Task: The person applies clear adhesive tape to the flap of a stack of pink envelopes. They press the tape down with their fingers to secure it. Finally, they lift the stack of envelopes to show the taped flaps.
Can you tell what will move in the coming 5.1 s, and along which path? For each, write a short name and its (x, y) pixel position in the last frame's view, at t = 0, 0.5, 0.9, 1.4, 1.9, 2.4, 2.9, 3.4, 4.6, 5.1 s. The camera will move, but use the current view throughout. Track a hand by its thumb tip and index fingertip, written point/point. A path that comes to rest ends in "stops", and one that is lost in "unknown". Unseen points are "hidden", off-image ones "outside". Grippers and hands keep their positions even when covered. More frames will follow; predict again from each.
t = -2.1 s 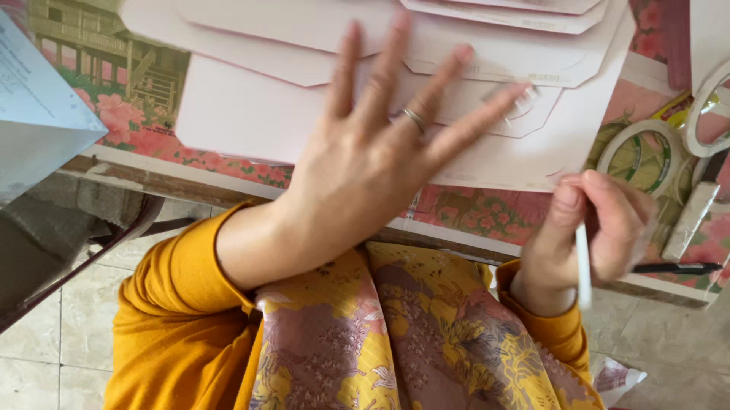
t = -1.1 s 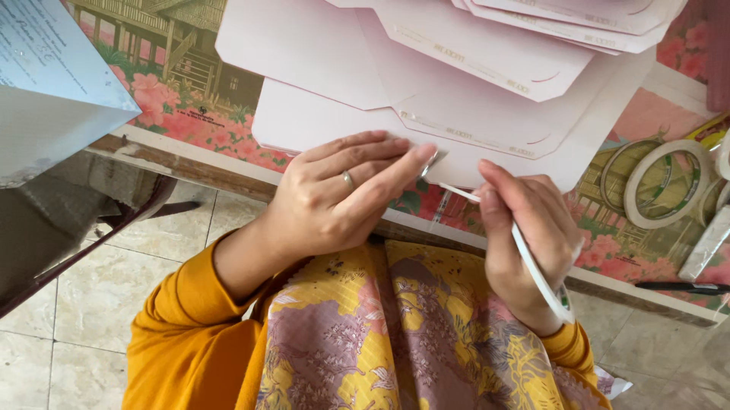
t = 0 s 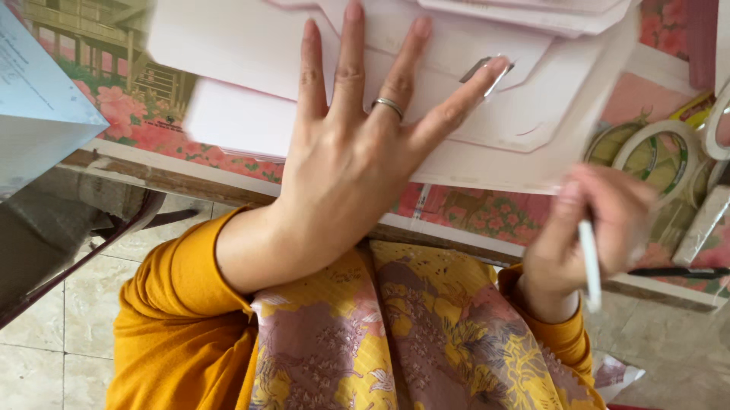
white adhesive tape roll: (590, 262) (591, 248) (510, 285) (541, 248) (588, 272) (583, 271) (530, 316) (471, 254) (585, 241) (585, 258)
thick stack of pink envelopes: (411, 40) (418, 31) (407, 31) (407, 31) (407, 31) (434, 28) (420, 29) (412, 35) (412, 35) (415, 40)
left hand: (423, 95)/(499, 67) (430, 150)/(491, 103) (406, 161)/(446, 124) (354, 184)/(397, 157) (504, 200)/(562, 200) (416, 52)/outside (488, 181)/(531, 151) (356, 187)/(388, 165) (400, 200)/(433, 168) (457, 123)/(511, 86)
right hand: (578, 185)/(579, 170) (535, 178)/(542, 141) (492, 200)/(486, 183) (521, 167)/(531, 155) (526, 170)/(525, 168) (517, 157)/(513, 135) (491, 227)/(490, 218) (437, 169)/(430, 150) (529, 166)/(529, 166) (555, 170)/(553, 157)

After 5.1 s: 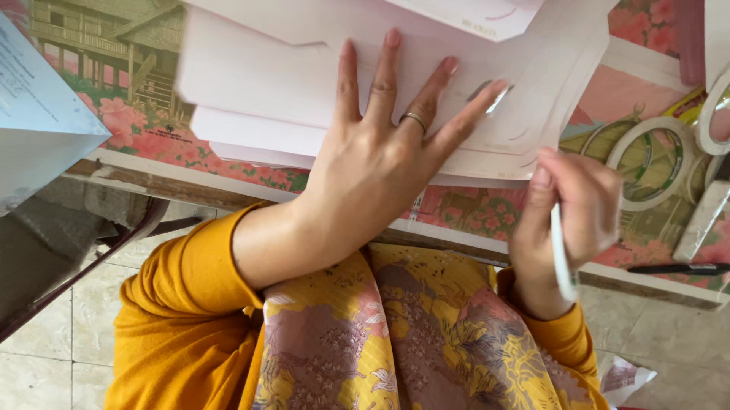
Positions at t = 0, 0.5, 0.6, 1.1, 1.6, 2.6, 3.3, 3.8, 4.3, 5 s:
white adhesive tape roll: (562, 251) (585, 251) (560, 271) (481, 256) (561, 252) (576, 245) (699, 177) (608, 144) stops
thick stack of pink envelopes: (405, 46) (394, 47) (397, 45) (389, 52) (389, 52) (402, 25) outside outside outside outside
left hand: (450, 125)/(500, 88) (489, 188)/(493, 134) (489, 188)/(515, 140) (356, 207)/(380, 183) (401, 201)/(438, 172) (442, 153)/(480, 103) (434, 140)/(494, 132) (464, 25)/outside unknown
right hand: (547, 169)/(545, 156) (545, 179)/(555, 151) (517, 189)/(520, 183) (431, 178)/(422, 161) (525, 170)/(531, 168) (538, 179)/(545, 151) (610, 163)/(597, 136) (692, 24)/(645, 2) outside outside

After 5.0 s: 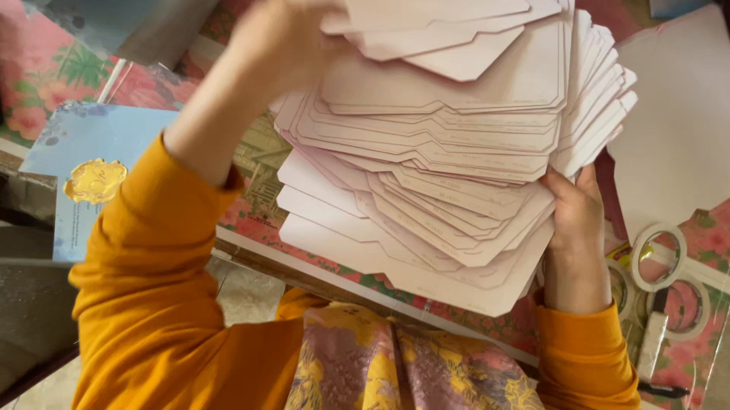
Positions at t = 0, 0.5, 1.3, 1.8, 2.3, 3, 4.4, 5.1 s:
thick stack of pink envelopes: (439, 142) (431, 125) (438, 139) (445, 145) (439, 125) (435, 124) (480, 170) (489, 173)
left hand: (358, 82)/(350, 41) (316, 39)/outside (381, 70)/(423, 21) (473, 41)/outside outside outside/(298, 0) outside (324, 41)/outside
right hand: (545, 170)/(567, 136) (554, 168)/(560, 144) (556, 167)/(562, 140) (557, 165)/(564, 142) (573, 156)/(568, 137) (590, 132)/(572, 110) (576, 204)/(634, 162) (580, 217)/(634, 174)

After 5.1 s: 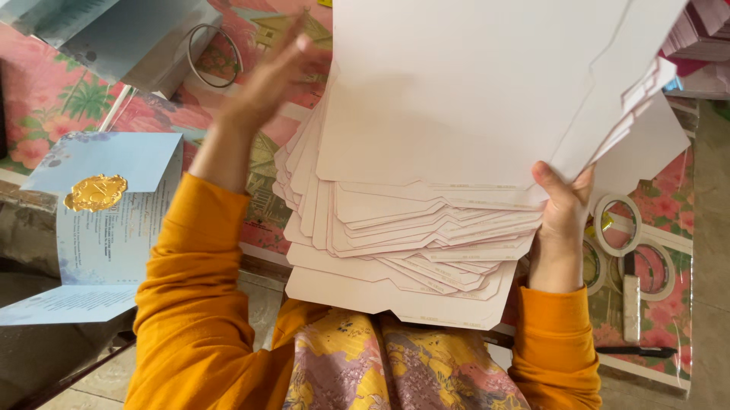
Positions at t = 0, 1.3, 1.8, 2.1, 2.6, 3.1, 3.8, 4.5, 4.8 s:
thick stack of pink envelopes: (456, 142) (523, 79) (526, 100) (527, 85) (534, 92) (546, 81) (530, 93) (499, 115) (503, 107)
left hand: (306, 42)/(303, 14) (403, 66)/outside unknown
right hand: (536, 165)/(572, 125) (609, 113)/(663, 75) outside outside outside outside (608, 135)/(630, 89) (675, 143)/(695, 98) (726, 136)/outside

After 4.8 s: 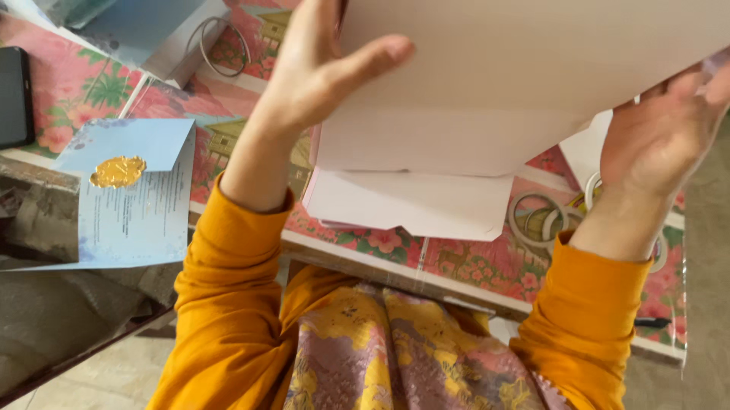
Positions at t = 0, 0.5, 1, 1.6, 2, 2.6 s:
thick stack of pink envelopes: (490, 68) (497, 64) (504, 59) (509, 65) (511, 80) (550, 113)

